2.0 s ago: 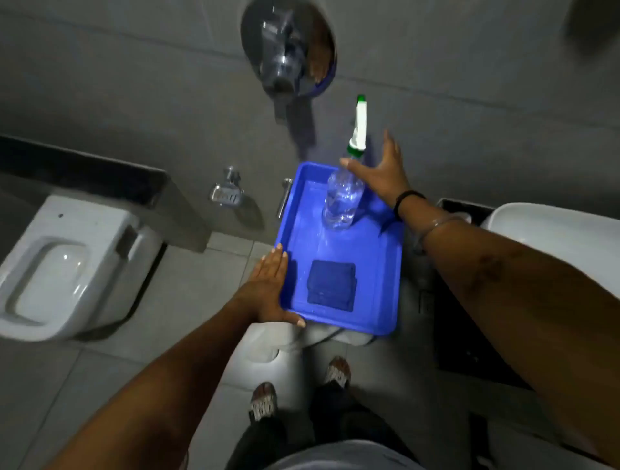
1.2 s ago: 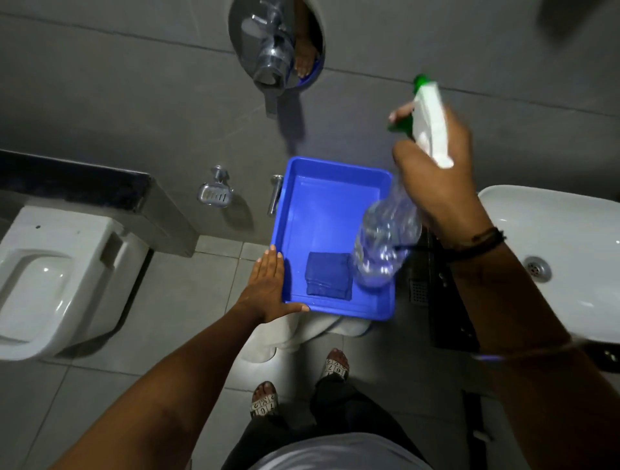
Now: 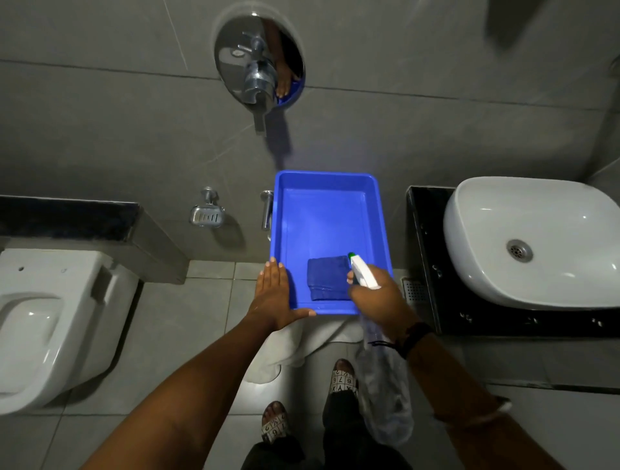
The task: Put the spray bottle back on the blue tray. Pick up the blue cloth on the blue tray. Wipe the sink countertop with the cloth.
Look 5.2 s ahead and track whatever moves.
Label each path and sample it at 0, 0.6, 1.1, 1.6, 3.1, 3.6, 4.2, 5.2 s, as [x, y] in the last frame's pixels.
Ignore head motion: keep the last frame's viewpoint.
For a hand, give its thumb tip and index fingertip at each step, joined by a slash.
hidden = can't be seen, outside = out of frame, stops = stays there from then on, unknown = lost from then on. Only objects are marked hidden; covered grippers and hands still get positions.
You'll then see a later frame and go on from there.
clear spray bottle with white and green trigger: [376, 354] [334, 176] [326, 174] [324, 183] stops
folded blue cloth: [329, 278] [329, 278] [329, 278] [330, 276] [454, 311] [452, 321] [440, 263] [434, 258]
left hand: [317, 311]/[280, 263] [316, 309]/[279, 261] [314, 287]/[293, 254] [323, 272]/[313, 280] [449, 333]/[459, 308] [488, 381]/[461, 328] [467, 323]/[451, 262] [452, 324]/[449, 259]
right hand: [354, 289]/[347, 282] [331, 149]/[325, 125] [320, 152]/[323, 140] [337, 275]/[348, 276] [523, 277]/[535, 266] [534, 270]/[551, 264] [535, 273]/[548, 272] [529, 272]/[542, 269]

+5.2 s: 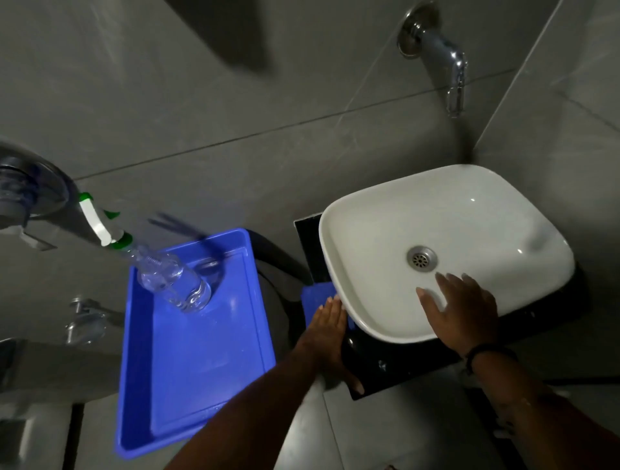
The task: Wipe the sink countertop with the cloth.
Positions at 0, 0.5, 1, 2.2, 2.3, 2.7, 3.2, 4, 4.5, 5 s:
folded blue cloth: [325, 305] [377, 374] [376, 369] [394, 368] [386, 368] [510, 332] [523, 336] [376, 373] [357, 366] [337, 337]
left hand: [360, 387]/[344, 300] outside/[397, 367] [396, 296]/[354, 255] [399, 297]/[349, 257] [399, 296]/[348, 256] [398, 296]/[349, 256] [400, 296]/[350, 256] [401, 410]/[382, 361] [403, 425]/[371, 355] [386, 413]/[352, 326]
right hand: [422, 295]/[440, 283] [425, 303]/[443, 282] [336, 408]/[361, 360] [350, 407]/[372, 355] [349, 406]/[366, 358] [483, 344]/[502, 316] [476, 338]/[503, 318] [448, 399]/[440, 380] [393, 291]/[419, 285] [397, 291]/[417, 281]

